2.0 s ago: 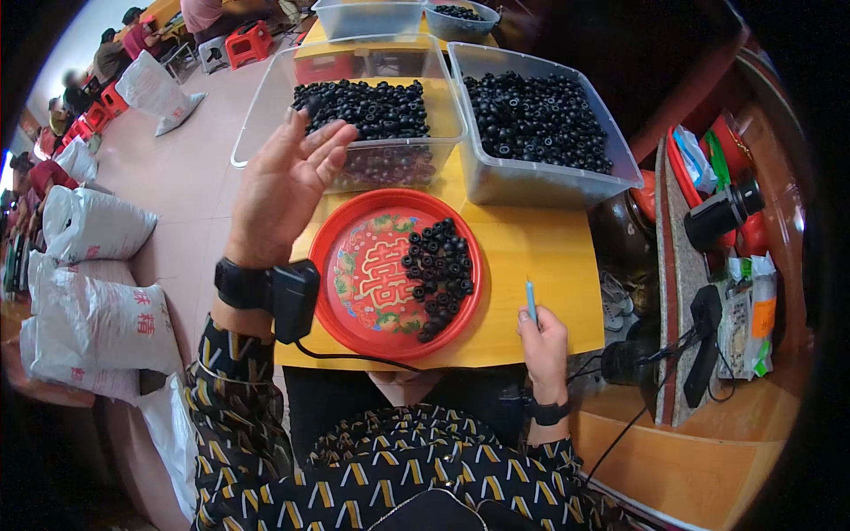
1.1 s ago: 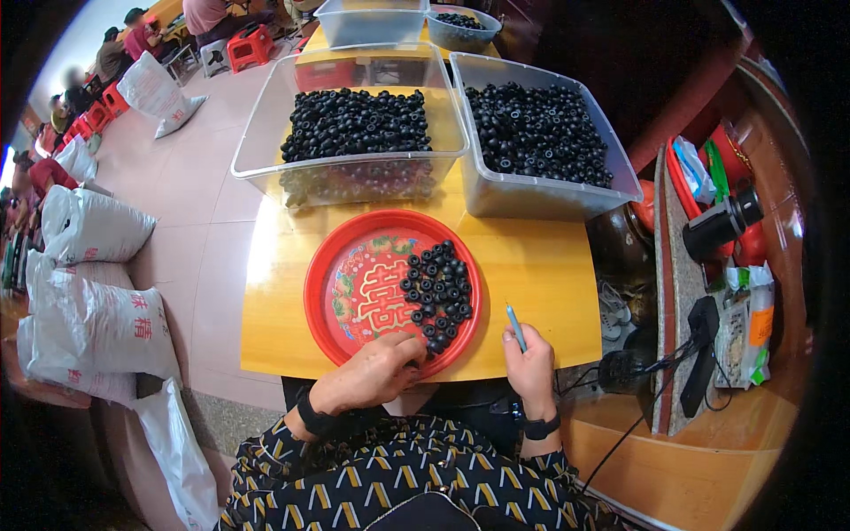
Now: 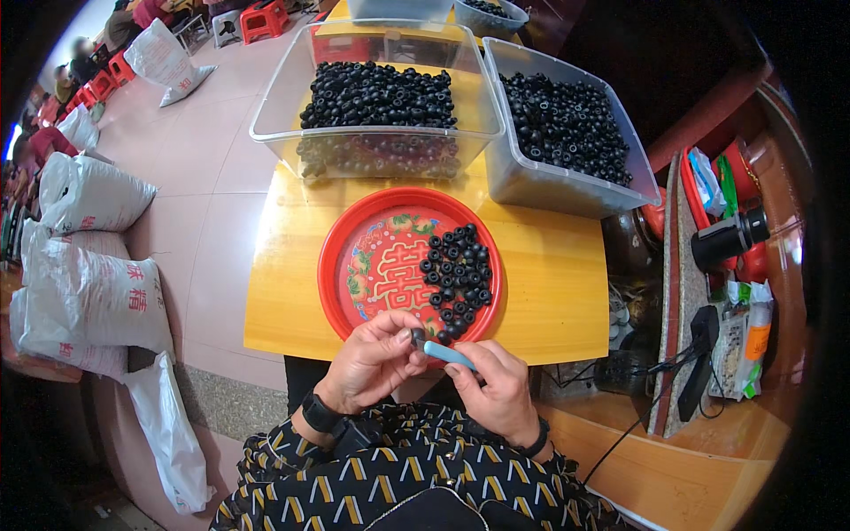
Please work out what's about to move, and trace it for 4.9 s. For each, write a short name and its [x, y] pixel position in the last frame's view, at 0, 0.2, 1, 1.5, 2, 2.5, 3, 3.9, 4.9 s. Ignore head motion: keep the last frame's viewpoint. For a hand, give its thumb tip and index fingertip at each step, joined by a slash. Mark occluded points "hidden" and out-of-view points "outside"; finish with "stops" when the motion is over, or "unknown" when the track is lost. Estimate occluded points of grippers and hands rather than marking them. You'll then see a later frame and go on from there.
light blue craft knife: [448, 354] [448, 354] [482, 304] [452, 335] [503, 318] [543, 310] [543, 310] [451, 346] [472, 324]
black plastic bead: [417, 337] [419, 338] [426, 370] [425, 350] hidden hidden hidden hidden hidden
black plastic bead: hidden hidden hidden hidden hidden hidden hidden [408, 338] [426, 355]
left hand: [401, 336]/[414, 322] [404, 335]/[415, 323] [411, 358]/[425, 353] [412, 346]/[426, 340] [427, 287]/[435, 284] [443, 274]/[445, 263] [430, 306]/[430, 291] [400, 342]/[406, 325] [415, 355]/[424, 350]
right hand: [454, 367]/[460, 347] [456, 366]/[463, 347] [491, 329]/[494, 310] [440, 349]/[436, 331] [494, 337]/[487, 329] [529, 318]/[522, 318] [526, 321]/[518, 319] [460, 363]/[462, 334] [484, 338]/[487, 314]

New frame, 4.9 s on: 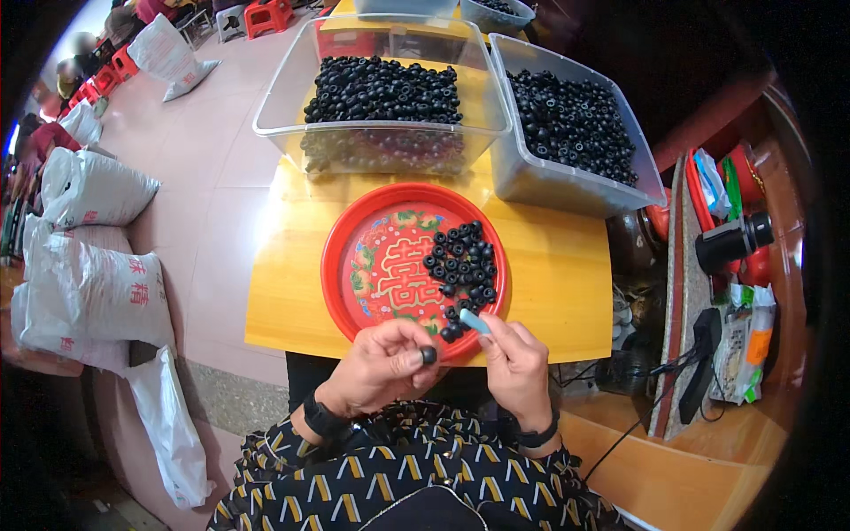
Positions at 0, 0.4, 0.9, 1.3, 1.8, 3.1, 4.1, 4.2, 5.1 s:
light blue craft knife: [474, 323] [455, 341] [467, 340] [460, 355] [459, 356] [492, 327] [518, 315] [518, 316] [531, 304]
black plastic bead: [428, 354] [433, 355] [439, 342] [437, 345] [436, 345] [467, 352] hidden hidden hidden
left hand: [417, 354]/[426, 349] [426, 356]/[434, 345] [424, 343]/[437, 332] [420, 340]/[435, 334] [420, 341]/[433, 335] [457, 343]/[464, 337] [437, 338]/[438, 327] [435, 340]/[437, 328] [403, 338]/[408, 313]
right hand: [486, 337]/[490, 313] [440, 357]/[436, 337] [471, 353]/[471, 326] [471, 368]/[470, 342] [471, 369]/[473, 342] [482, 338]/[474, 332] [529, 314]/[537, 307] stops

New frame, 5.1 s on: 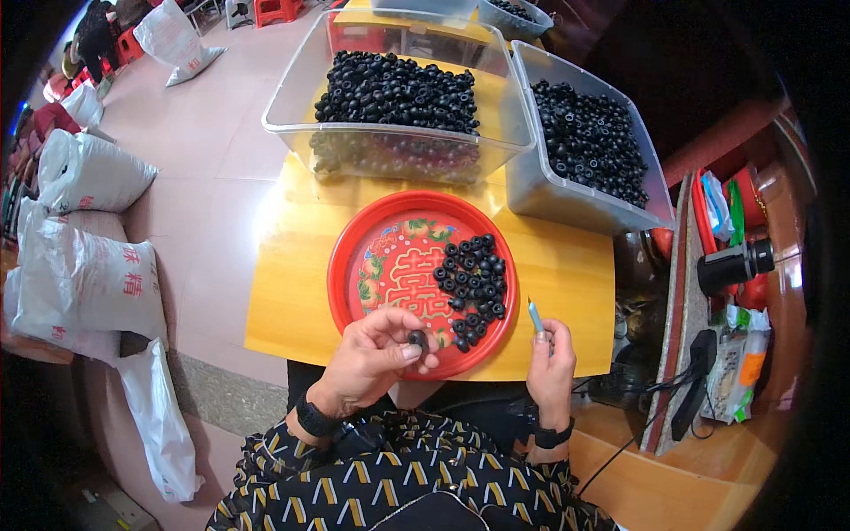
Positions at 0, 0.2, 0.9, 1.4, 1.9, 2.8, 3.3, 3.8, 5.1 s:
light blue craft knife: [537, 320] [518, 324] [421, 339] [403, 364] [414, 361] [451, 343] [446, 345] [437, 365] [536, 291]
black plastic bead: [417, 341] [405, 333] [374, 345] [366, 351] [378, 353] [413, 361] [424, 368] [411, 356] hidden
left hand: [412, 353]/[418, 327] [402, 344]/[409, 316] [362, 351]/[377, 327] [353, 353]/[368, 343] [360, 353]/[377, 343] [398, 359]/[411, 351] [409, 365]/[421, 357] [395, 356]/[409, 346] [418, 222]/[430, 207]
right hand: [538, 335]/[542, 324] [525, 335]/[527, 324] [427, 350]/[427, 330] [421, 373]/[414, 351] [430, 373]/[428, 348] [452, 350]/[452, 329] [434, 365]/[429, 342] [454, 376]/[450, 351] [523, 300]/[532, 284]

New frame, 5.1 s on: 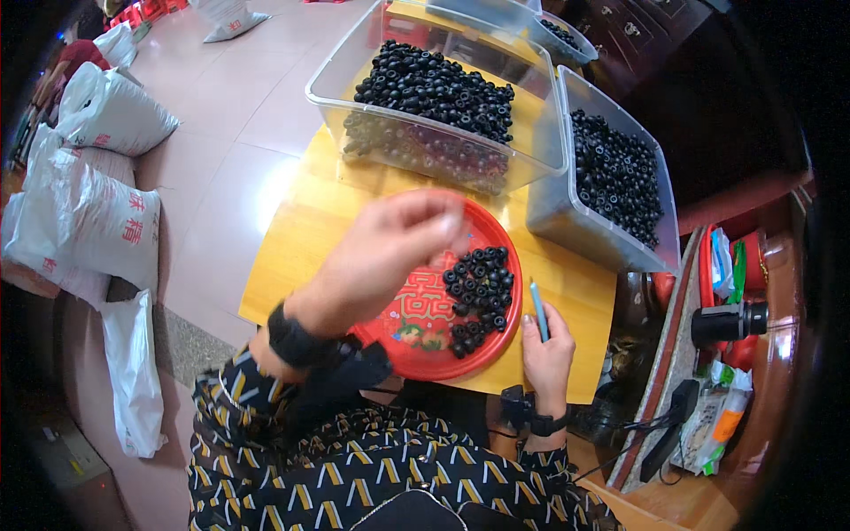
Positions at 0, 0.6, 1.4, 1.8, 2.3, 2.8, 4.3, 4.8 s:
light blue craft knife: [539, 311] [449, 351] [431, 354] [424, 367] [415, 374] [424, 330] [413, 367] [409, 364]
black plastic bead: hidden [369, 337] [381, 348] [373, 356] [376, 362] [399, 408] [373, 350] [375, 353]
left hand: [449, 222]/[461, 209] [371, 349]/[372, 327] [381, 359]/[383, 344] [373, 364]/[373, 341] [368, 370]/[374, 349] [390, 408]/[394, 391] [360, 350]/[376, 333] [361, 352]/[370, 339]
right hand: [526, 318]/[536, 303] [442, 362]/[451, 342] [439, 365]/[440, 344] [431, 378]/[435, 360] [428, 387]/[432, 367] [444, 353]/[444, 328] [424, 380]/[426, 357] [423, 380]/[426, 358]

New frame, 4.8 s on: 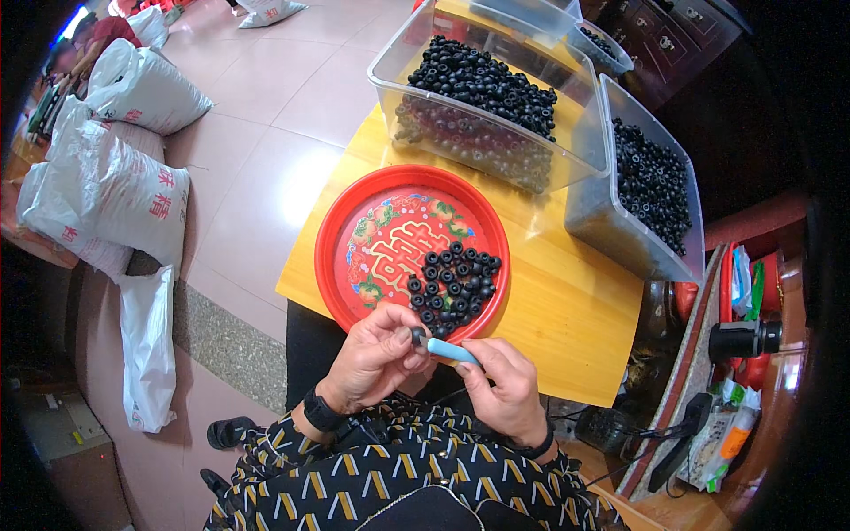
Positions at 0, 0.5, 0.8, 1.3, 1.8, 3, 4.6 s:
light blue craft knife: [449, 350] [447, 349] [468, 321] [466, 340] [511, 328] [497, 328] [437, 351]
black plastic bead: [418, 336] [421, 337] [449, 378] [445, 353] [506, 191] hidden hidden
black plastic bead: hidden hidden hidden hidden hidden [404, 314] [409, 338]
left hand: [404, 334]/[414, 322] [404, 334]/[414, 323] [434, 370]/[443, 362] [435, 354]/[445, 345] [496, 178]/[502, 184] [401, 320]/[407, 303] [392, 337]/[405, 323]
right hand: [461, 367]/[467, 345] [463, 364]/[467, 343] [483, 339]/[485, 321] [452, 357]/[444, 346] [495, 343]/[486, 341] [499, 342]/[486, 336] [452, 368]/[456, 338]

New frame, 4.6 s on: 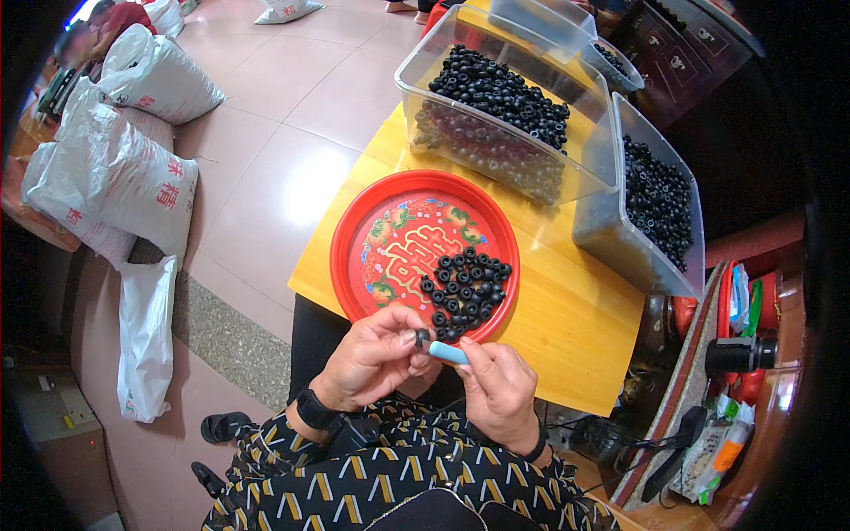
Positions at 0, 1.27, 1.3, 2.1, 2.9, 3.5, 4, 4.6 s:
light blue craft knife: [448, 353] [483, 347] [482, 345] [465, 355] [473, 348] [456, 355] [457, 353] [479, 341]
black plastic bead: [422, 339] [452, 348] [450, 347] [444, 339] [437, 339] [438, 340] [438, 341] [447, 346]
left hand: [406, 337]/[419, 323] [440, 349]/[451, 340] [439, 348]/[450, 338] [436, 341]/[443, 325] [426, 334]/[435, 323] unknown
right hand: [461, 370]/[467, 340] [476, 357]/[476, 332] [479, 359]/[480, 334] [475, 374]/[484, 347] [475, 365]/[483, 343] [464, 375]/[475, 347] [468, 372]/[478, 345] [469, 350]/[470, 333]

